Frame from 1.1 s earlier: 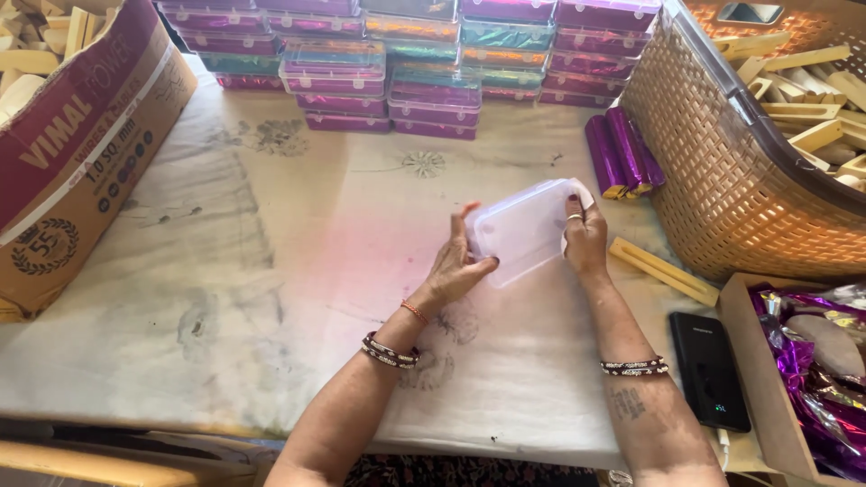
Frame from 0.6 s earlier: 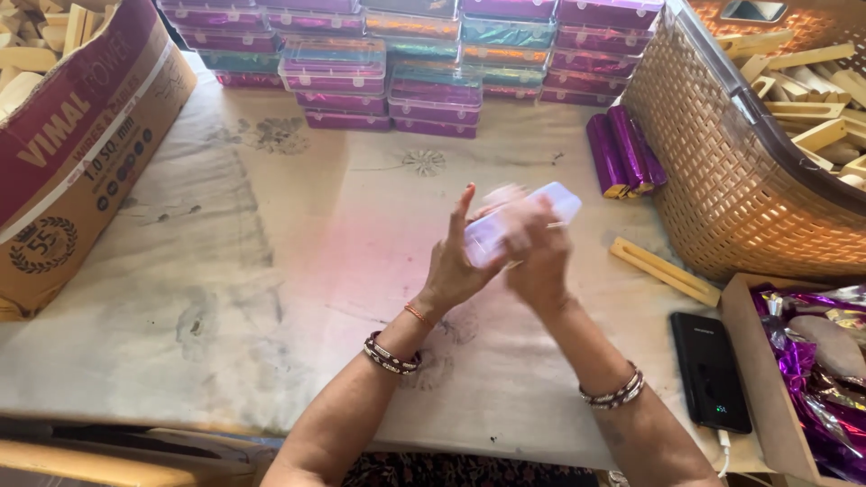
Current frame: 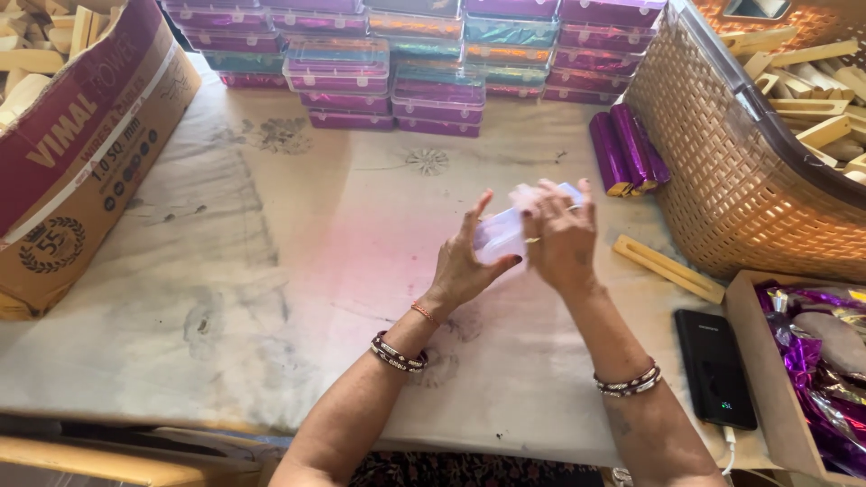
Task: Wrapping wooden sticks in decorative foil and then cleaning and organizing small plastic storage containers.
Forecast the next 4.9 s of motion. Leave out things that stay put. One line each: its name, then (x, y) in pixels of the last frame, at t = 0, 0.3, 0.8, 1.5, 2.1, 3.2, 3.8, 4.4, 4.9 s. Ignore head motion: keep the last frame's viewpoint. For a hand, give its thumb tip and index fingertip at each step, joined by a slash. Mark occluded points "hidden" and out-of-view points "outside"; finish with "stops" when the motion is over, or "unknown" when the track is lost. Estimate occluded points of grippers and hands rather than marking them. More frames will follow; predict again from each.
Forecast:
clear plastic container: (521, 227) (519, 228) (520, 256) (523, 256) (448, 200) (505, 237) (471, 215) (476, 211) (506, 232)
small white wiping cloth: (528, 198) (591, 197) (556, 209) (560, 211) (508, 224) (540, 207) (531, 227) (536, 231) (545, 219)
left hand: (516, 258)/(480, 187) (507, 244)/(481, 202) (479, 235)/(478, 220) (501, 257)/(491, 223) (443, 210)/(410, 184) (490, 249)/(464, 202) (434, 210)/(422, 190) (440, 208)/(426, 188) (497, 254)/(476, 217)
right hand: (528, 208)/(524, 192) (600, 191)/(585, 186) (562, 195)/(532, 186) (578, 197)/(545, 190) (501, 225)/(491, 209) (531, 208)/(542, 178) (538, 204)/(511, 195) (545, 206)/(515, 200) (533, 217)/(518, 203)

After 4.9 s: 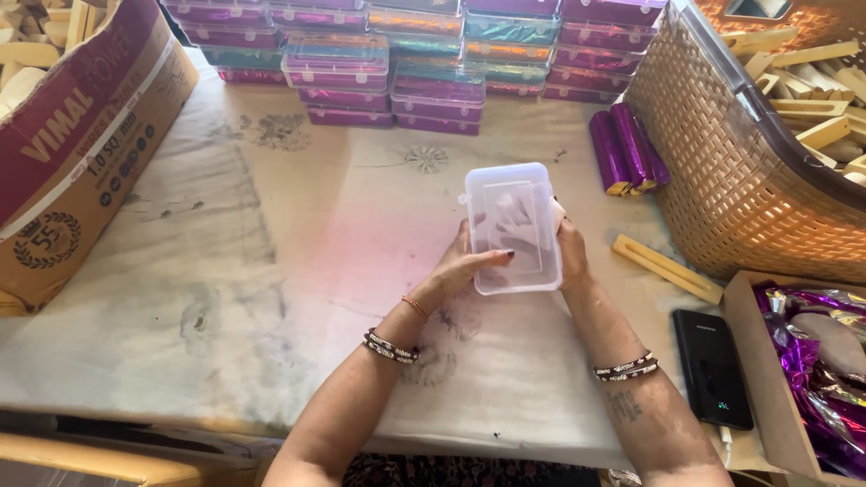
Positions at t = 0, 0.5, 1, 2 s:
clear plastic container: (513, 229) (461, 184) (501, 233) (479, 197)
small white wiping cloth: (552, 216) (515, 229) (535, 189) (542, 229)
left hand: (504, 250)/(483, 213) (458, 206)/(425, 183) (489, 240)/(462, 186) (454, 211)/(435, 184)
right hand: (540, 214)/(526, 199) (520, 215)/(510, 211) (522, 217)/(523, 202) (552, 202)/(526, 195)

